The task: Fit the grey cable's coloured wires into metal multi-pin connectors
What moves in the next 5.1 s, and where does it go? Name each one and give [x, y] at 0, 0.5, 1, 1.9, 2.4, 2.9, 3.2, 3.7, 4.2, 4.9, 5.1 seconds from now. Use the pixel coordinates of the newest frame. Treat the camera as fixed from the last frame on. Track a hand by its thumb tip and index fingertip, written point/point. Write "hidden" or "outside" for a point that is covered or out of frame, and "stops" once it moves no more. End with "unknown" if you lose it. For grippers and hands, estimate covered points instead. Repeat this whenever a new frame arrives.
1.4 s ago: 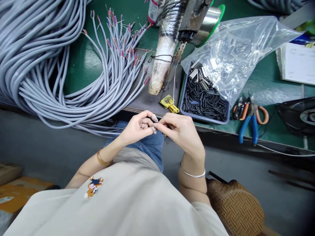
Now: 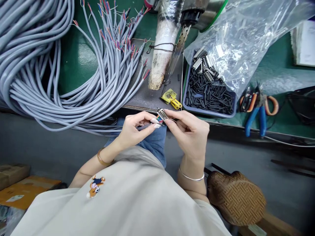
grey cable with metal multi-pin connector: [160, 118] [157, 116] [154, 108] [156, 101] [157, 98] [157, 96] [158, 95] [158, 95] [159, 100] [157, 98] [157, 96]
left hand: [160, 127]/[156, 125] [159, 124]/[152, 124] [158, 110]/[147, 112] [157, 104]/[152, 106] [154, 102]/[154, 104] [155, 101]/[153, 103] [155, 99]/[155, 102] [156, 99]/[154, 101] [160, 105]/[154, 106] [157, 103]/[153, 104] [155, 100]/[154, 102]
right hand: [165, 119]/[162, 111] [163, 116]/[159, 111] [178, 113]/[180, 110] [166, 108]/[169, 111] [167, 104]/[171, 107] [168, 103]/[171, 105] [167, 101]/[170, 104] [166, 100]/[165, 103] [168, 105]/[169, 108] [166, 106]/[165, 108] [165, 103]/[165, 105]

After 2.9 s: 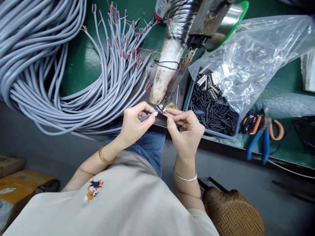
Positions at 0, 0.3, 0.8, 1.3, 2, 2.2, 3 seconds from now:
left hand: [154, 114]/[153, 116] [155, 113]/[154, 115] [156, 113]/[154, 115] [159, 119]/[153, 120] [156, 117]/[152, 118] stops
right hand: [167, 118]/[170, 121] [166, 116]/[169, 120] [166, 116]/[165, 119] [167, 121]/[168, 124] [165, 121]/[164, 124] [165, 118]/[164, 121] [164, 118]/[166, 124]

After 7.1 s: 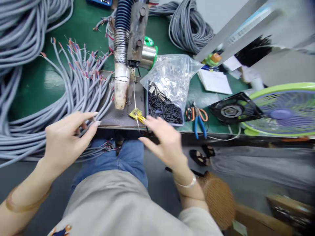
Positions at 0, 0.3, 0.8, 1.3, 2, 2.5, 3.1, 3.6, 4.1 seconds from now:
grey cable with coloured wire ends: [109, 104] [107, 98] [122, 153] [122, 132] [129, 138] [129, 136] [124, 131] stops
left hand: [87, 135]/[87, 124] [106, 107]/[103, 106] [129, 162]/[128, 165] [130, 136]/[128, 137] [133, 142]/[130, 142] [131, 138]/[130, 138] [128, 135]/[125, 134] [128, 135]/[124, 131] [128, 132]/[128, 133]
right hand: [139, 137]/[139, 124] [141, 138]/[134, 137] [148, 126]/[141, 126] [150, 126]/[145, 122] [137, 126]/[127, 129] [133, 132]/[133, 134] [135, 127]/[134, 129] [133, 127]/[132, 127] [132, 128]/[130, 128]

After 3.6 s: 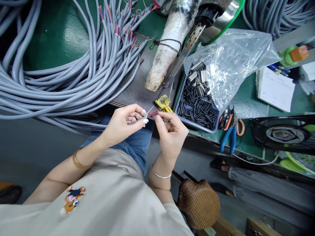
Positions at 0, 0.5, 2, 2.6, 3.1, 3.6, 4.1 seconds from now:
left hand: [149, 124]/[145, 118] [150, 121]/[147, 121] [153, 121]/[145, 118] [152, 124]/[145, 122] [151, 126]/[146, 124] [151, 127]/[147, 124] [152, 124]/[146, 122]
right hand: [157, 116]/[155, 116] [155, 117]/[152, 116] [157, 120]/[152, 116] [158, 119]/[157, 117] [152, 119]/[154, 122] [152, 121]/[154, 123] [152, 120]/[152, 120]

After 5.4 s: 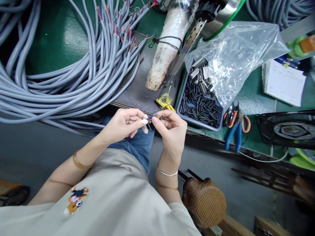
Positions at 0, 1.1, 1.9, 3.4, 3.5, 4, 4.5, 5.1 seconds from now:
left hand: [152, 124]/[146, 123] [153, 127]/[150, 125] [155, 128]/[150, 124] [155, 122]/[154, 120] [154, 121]/[155, 122] [155, 121]/[146, 121] [154, 124]/[146, 125] [153, 129]/[150, 130]
right hand: [151, 118]/[153, 119] [152, 119]/[154, 122] [154, 119]/[154, 119] [157, 119]/[156, 121] [157, 119]/[156, 121] [151, 125]/[151, 132] [156, 120]/[153, 127] [151, 129]/[145, 121]

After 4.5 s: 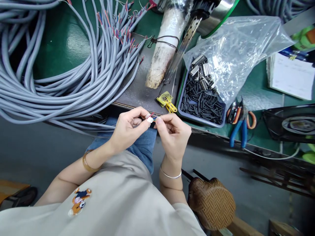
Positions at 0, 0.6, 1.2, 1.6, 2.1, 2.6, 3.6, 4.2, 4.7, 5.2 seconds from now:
grey cable with coloured wire ends: [150, 119] [148, 123] [136, 160] [143, 113] [149, 113] [152, 115] [150, 109] [150, 109] [151, 108] [153, 102]
metal multi-pin connector: hidden hidden hidden hidden [219, 84] [190, 114] [161, 112] [158, 112] [161, 106] [162, 101]
left hand: [155, 121]/[148, 123] [155, 127]/[151, 128] [147, 162]/[131, 170] [151, 113]/[141, 114] [155, 113]/[146, 115] [157, 117]/[150, 117] [156, 111]/[149, 113] [155, 112]/[149, 113] [158, 111]/[150, 114] [158, 105]/[152, 107]
right hand: [157, 118]/[154, 125] [153, 127]/[146, 119] [201, 114]/[193, 111] [216, 87]/[216, 86] [219, 82]/[225, 81] [194, 113]/[202, 117] [183, 117]/[190, 114] [160, 119]/[162, 121] [169, 113]/[171, 118] [167, 110]/[168, 114]

